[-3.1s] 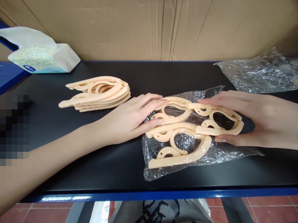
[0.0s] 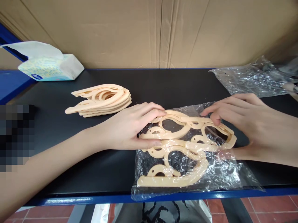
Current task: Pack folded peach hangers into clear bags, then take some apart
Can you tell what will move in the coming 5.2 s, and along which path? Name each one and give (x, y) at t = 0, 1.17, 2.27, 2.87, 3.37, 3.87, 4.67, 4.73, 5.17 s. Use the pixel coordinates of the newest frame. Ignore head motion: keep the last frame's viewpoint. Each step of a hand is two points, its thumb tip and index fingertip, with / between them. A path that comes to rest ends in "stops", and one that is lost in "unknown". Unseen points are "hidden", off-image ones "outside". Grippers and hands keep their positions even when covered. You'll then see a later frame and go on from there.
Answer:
folded peach hanger: (210, 133) hidden (172, 138) (171, 138) (168, 137) (172, 137) (169, 135) (169, 135) (180, 133)
folded peach hanger: (167, 125) (167, 121) (170, 119) (169, 118) (167, 118) (170, 116) (167, 114) (167, 115) (180, 110)
folded peach hanger: (173, 165) (173, 165) (174, 168) (173, 165) (169, 164) (173, 165) (170, 162) (171, 162) (182, 157)
clear plastic bag: (187, 154) (186, 154) (186, 153) (185, 150) (182, 147) (187, 146) (184, 143) (184, 143) (198, 137)
left hand: (163, 144)/(167, 117) (161, 154)/(174, 119) (164, 160)/(182, 127) (164, 160)/(182, 127) (153, 151)/(183, 136) (155, 150)/(187, 137) (151, 147)/(189, 140) (150, 148)/(189, 140) (151, 146)/(189, 132)

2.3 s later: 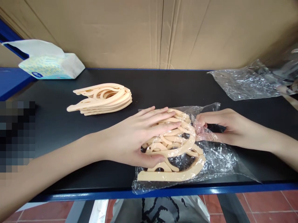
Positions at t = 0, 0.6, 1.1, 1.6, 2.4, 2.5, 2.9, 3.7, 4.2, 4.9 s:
folded peach hanger: (172, 136) (171, 136) (168, 135) (172, 135) (169, 133) (169, 133) (180, 131) (178, 132) (175, 134) (176, 137)
folded peach hanger: (170, 118) (170, 117) (167, 117) (170, 115) (167, 113) (167, 113) (180, 109) (178, 113) (174, 115) (172, 118)
folded peach hanger: (173, 165) (172, 162) (169, 161) (172, 162) (170, 159) (170, 159) (181, 154) (179, 157) (174, 160) (178, 165)
clear plastic bag: (185, 150) (185, 147) (182, 145) (187, 143) (184, 141) (184, 141) (197, 135) (193, 139) (186, 144) (187, 148)
left hand: (164, 157)/(181, 125) (164, 157)/(181, 125) (153, 148)/(183, 134) (155, 147)/(186, 134) (152, 144)/(189, 137) (151, 145)/(189, 137) (151, 144)/(188, 130) (149, 144)/(188, 129) (170, 156)/(175, 112) (158, 153)/(189, 142)
right hand: (199, 140)/(201, 139) (207, 114)/(205, 111) (216, 105)/(208, 100) (227, 100)/(219, 95) (210, 108)/(207, 93) (210, 107)/(207, 95) (222, 97)/(221, 93) (219, 105)/(209, 107) (203, 112)/(198, 100) (209, 103)/(200, 95)

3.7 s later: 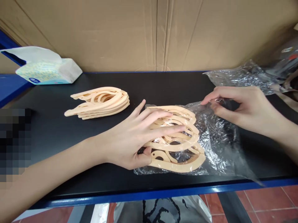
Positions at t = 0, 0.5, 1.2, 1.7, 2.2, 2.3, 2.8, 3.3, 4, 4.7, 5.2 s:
folded peach hanger: (174, 133) (172, 135) (172, 138) (173, 139) (170, 131) (164, 131) (160, 104) (155, 92) (153, 85) (156, 82) (156, 82)
folded peach hanger: (173, 115) (170, 117) (169, 119) (166, 119) (162, 117) (160, 116) (156, 95) (155, 84) (152, 78) (155, 74) (155, 74)
folded peach hanger: (176, 158) (172, 161) (176, 165) (177, 166) (192, 168) (186, 155) (170, 122) (159, 104) (158, 95) (156, 90) (156, 90)
clear plastic bag: (190, 140) (183, 144) (184, 149) (175, 149) (174, 146) (170, 137) (161, 109) (157, 94) (154, 87) (165, 83) (165, 83)
clear plastic bag: (238, 78) (238, 78) (238, 78) (238, 78) (238, 78) (238, 78) (246, 77) (228, 104) (200, 147) (209, 155) (200, 140)
left hand: (147, 146)/(184, 130) (168, 157)/(172, 113) (156, 154)/(186, 143) (155, 158)/(190, 148) (174, 169)/(184, 155) (180, 194)/(196, 169) (159, 131)/(180, 129) (138, 115)/(168, 108) (154, 113)/(165, 99) (155, 112)/(161, 102) (157, 119)/(165, 109)
right hand: (214, 106)/(205, 108) (199, 113)/(194, 101) (204, 104)/(195, 96) (195, 147)/(178, 111) (182, 159)/(167, 117) (181, 154)/(165, 117) (216, 90)/(211, 82) unknown

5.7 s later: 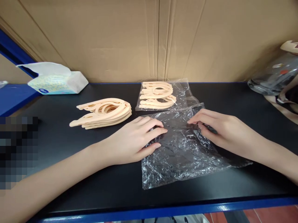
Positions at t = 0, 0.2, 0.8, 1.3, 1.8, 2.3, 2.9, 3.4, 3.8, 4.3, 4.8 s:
clear plastic bag: (183, 146) (182, 147) (185, 149) (193, 139) (192, 146) stops
left hand: (160, 143)/(166, 133) (156, 149)/(167, 131) (164, 178)/(173, 125) (162, 159)/(161, 118) (161, 169)/(162, 121) (159, 178)/(164, 120) (161, 176)/(164, 116) (164, 154)/(161, 119) (163, 155)/(161, 121) (162, 152)/(160, 122) (161, 152)/(160, 122)
right hand: (199, 126)/(189, 125) (195, 126)/(195, 126) (195, 130)/(198, 139) (207, 107)/(203, 119) (196, 165)/(175, 133) (198, 166)/(177, 129) (199, 166)/(178, 127) (200, 165)/(179, 129) (200, 164)/(180, 130) (199, 160)/(180, 130) (199, 160)/(179, 131)

